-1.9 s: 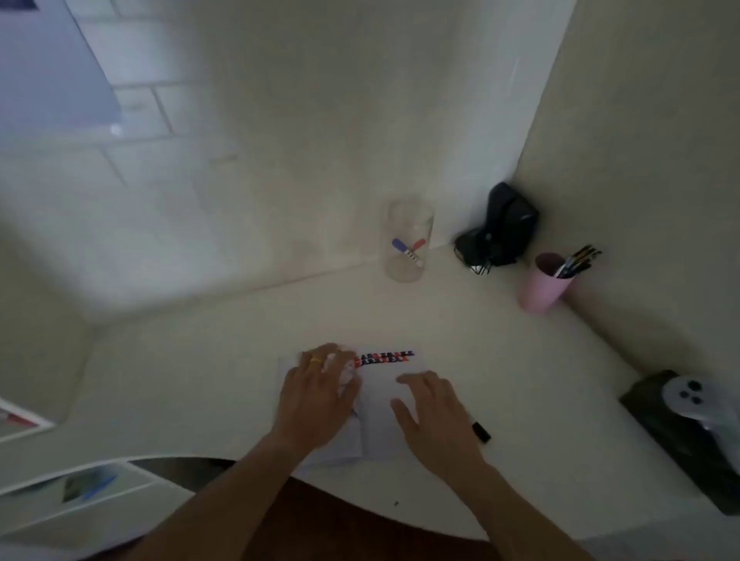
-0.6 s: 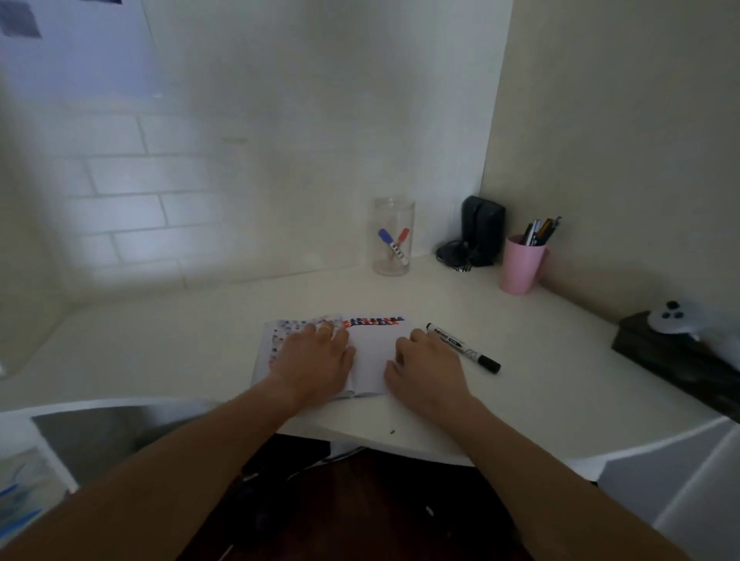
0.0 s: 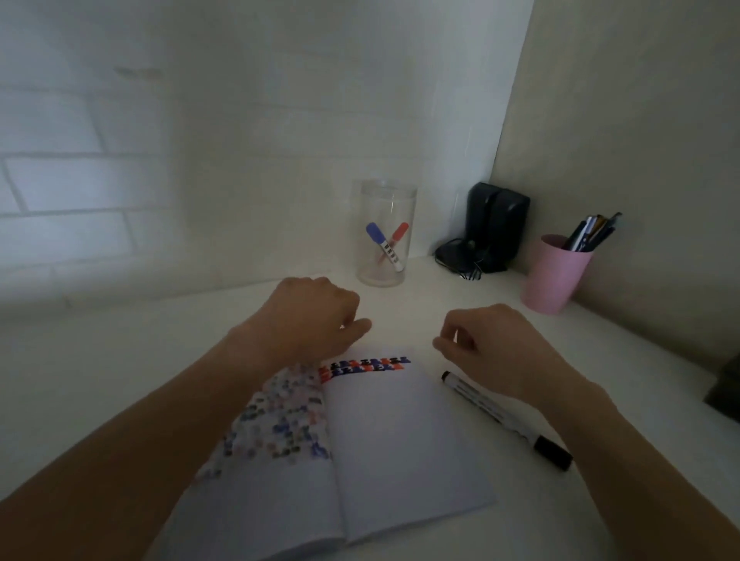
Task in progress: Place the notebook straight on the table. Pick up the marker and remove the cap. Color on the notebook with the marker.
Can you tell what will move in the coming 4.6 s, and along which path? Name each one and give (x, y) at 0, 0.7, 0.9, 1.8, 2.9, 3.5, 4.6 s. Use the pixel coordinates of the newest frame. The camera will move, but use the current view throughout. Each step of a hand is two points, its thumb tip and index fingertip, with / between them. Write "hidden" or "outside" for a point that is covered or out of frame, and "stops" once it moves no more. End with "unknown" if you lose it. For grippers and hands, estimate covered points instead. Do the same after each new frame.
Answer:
black whiteboard marker: (499, 415) (444, 337) (428, 317) (433, 319) (454, 328) (451, 336) (454, 336)
black marker cap: (553, 453) (416, 366) (381, 343) hidden (370, 332) (373, 350) (373, 352)
left hand: (372, 316)/(346, 315) (383, 371)/(383, 357) (397, 363)/(382, 346) (402, 328)/(377, 354) (374, 339)/(387, 330) (375, 357)/(395, 349) (373, 360)/(395, 347)
right hand: (435, 336)/(442, 342) (438, 348)/(431, 332) (428, 315)/(433, 311) (417, 317)/(408, 333) (426, 341)/(424, 339) (420, 353)/(420, 356) (423, 352)/(423, 355)

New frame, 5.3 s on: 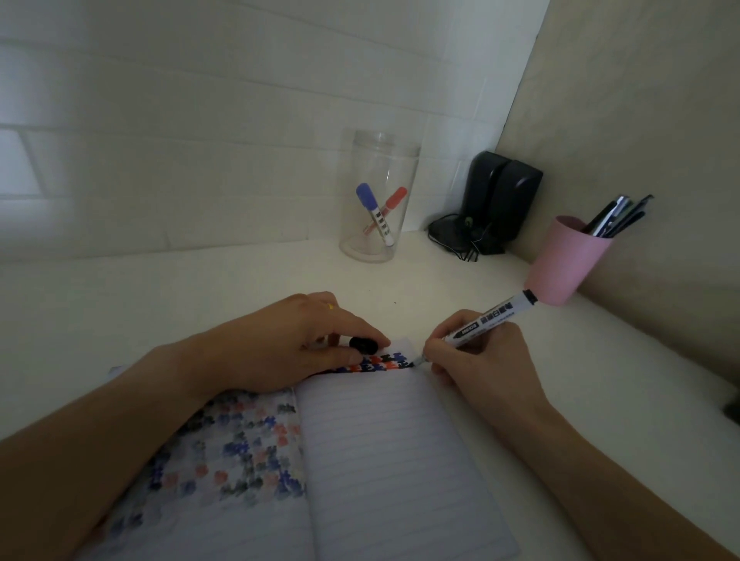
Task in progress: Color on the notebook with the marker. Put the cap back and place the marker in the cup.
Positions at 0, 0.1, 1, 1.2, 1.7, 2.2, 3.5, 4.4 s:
black whiteboard marker: (476, 327) (484, 323) (452, 311) (449, 312) (439, 316) (435, 320) (419, 244) (376, 173)
black marker cap: (363, 345) (364, 345) (355, 306) (354, 304) (364, 305) (376, 303) (451, 201) hidden
left hand: (364, 353)/(393, 341) (365, 354)/(393, 341) (361, 315)/(364, 300) (361, 312)/(362, 296) (368, 316)/(369, 292) (370, 295)/(372, 298) (323, 309)/(333, 302) (323, 308)/(331, 296)
right hand: (429, 345)/(431, 350) (435, 333)/(434, 335) (459, 312)/(442, 305) (458, 314)/(440, 303) (447, 320)/(430, 306) (444, 332)/(435, 316) (413, 253)/(454, 177) (392, 121)/(388, 122)

